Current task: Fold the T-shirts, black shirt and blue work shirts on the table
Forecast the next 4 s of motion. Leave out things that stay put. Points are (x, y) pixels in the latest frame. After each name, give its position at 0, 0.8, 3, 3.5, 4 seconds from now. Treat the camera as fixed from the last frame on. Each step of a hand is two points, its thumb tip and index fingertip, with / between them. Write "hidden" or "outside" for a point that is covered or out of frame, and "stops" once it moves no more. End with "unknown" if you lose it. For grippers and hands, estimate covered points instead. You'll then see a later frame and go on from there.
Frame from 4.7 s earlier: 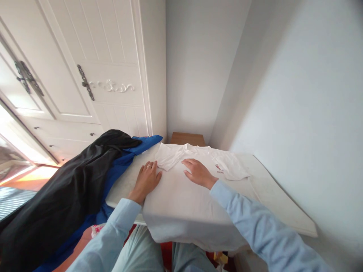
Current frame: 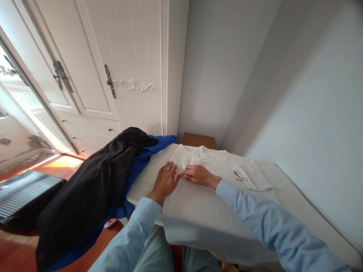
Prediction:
white T-shirt: (210, 199) (202, 199) (220, 199) (218, 207) (220, 215)
left hand: (180, 174)/(177, 167) (181, 174)/(178, 170) (173, 243)/(171, 241) unknown
right hand: (183, 177)/(183, 178) (175, 157)/(173, 152) outside outside outside

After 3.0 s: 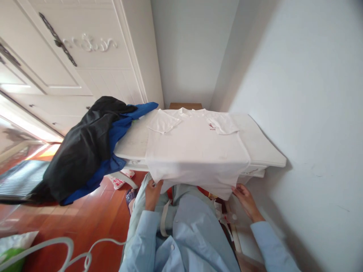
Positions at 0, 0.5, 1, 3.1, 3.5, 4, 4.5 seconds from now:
white T-shirt: (196, 147) (195, 154) (195, 156) (196, 170) (198, 172) (188, 163) (181, 157)
right hand: (230, 187)/(231, 187) (230, 197)/(228, 192) (234, 206)/(230, 203) (262, 216)/(258, 202) (255, 214)/(251, 204) (188, 151)/(185, 145) (162, 130)/(162, 124)

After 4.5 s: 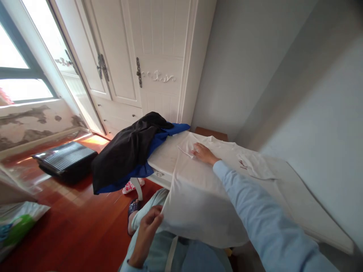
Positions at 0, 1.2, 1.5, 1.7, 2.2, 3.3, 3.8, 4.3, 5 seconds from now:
white T-shirt: (207, 185) (217, 191) (217, 192) (218, 194) (220, 198) (253, 185) (265, 147) (226, 160) (224, 158)
left hand: (164, 214)/(160, 224) (157, 214)/(153, 223) (166, 227)/(158, 227) unknown
right hand: (192, 151)/(193, 146) (231, 247)/(222, 251) unknown

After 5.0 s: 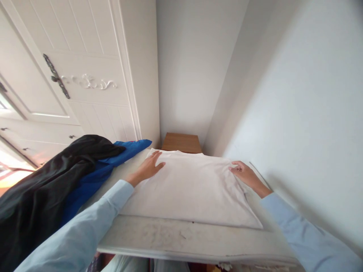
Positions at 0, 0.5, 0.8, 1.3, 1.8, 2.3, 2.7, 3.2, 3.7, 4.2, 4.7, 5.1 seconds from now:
white T-shirt: (190, 187) (190, 187) (190, 186) (188, 189) (188, 189) (185, 188) (190, 196) (191, 211) (190, 207) (198, 216) (191, 218) (209, 211)
left hand: (164, 163)/(163, 153) (165, 176)/(164, 164) (166, 176)/(164, 164) (177, 174)/(174, 162) stops
right hand: (230, 168)/(231, 165) (236, 184)/(236, 177) (242, 183)/(242, 179) (199, 169)/(199, 161) (219, 169)/(219, 163) (199, 165)/(200, 158) (208, 172)/(209, 164) (213, 180)/(213, 171) (216, 175)/(216, 167) (178, 182)/(176, 169) (177, 171)/(176, 162) (198, 165)/(200, 158)

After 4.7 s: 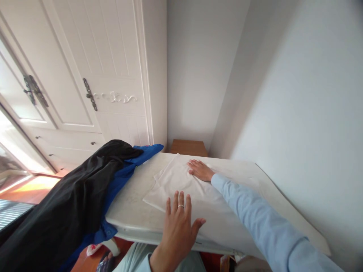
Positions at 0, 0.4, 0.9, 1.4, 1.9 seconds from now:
white T-shirt: (207, 204) (222, 200) (241, 205) (252, 205) (252, 200)
left hand: (202, 221)/(189, 197) (231, 225)/(216, 207) (235, 211)/(221, 193) (254, 228)/(236, 200) (268, 254)/(251, 213)
right hand: (189, 171)/(187, 164) (207, 166)/(208, 161) (236, 170)/(240, 167) (249, 172)/(254, 171) (237, 164)/(238, 161)

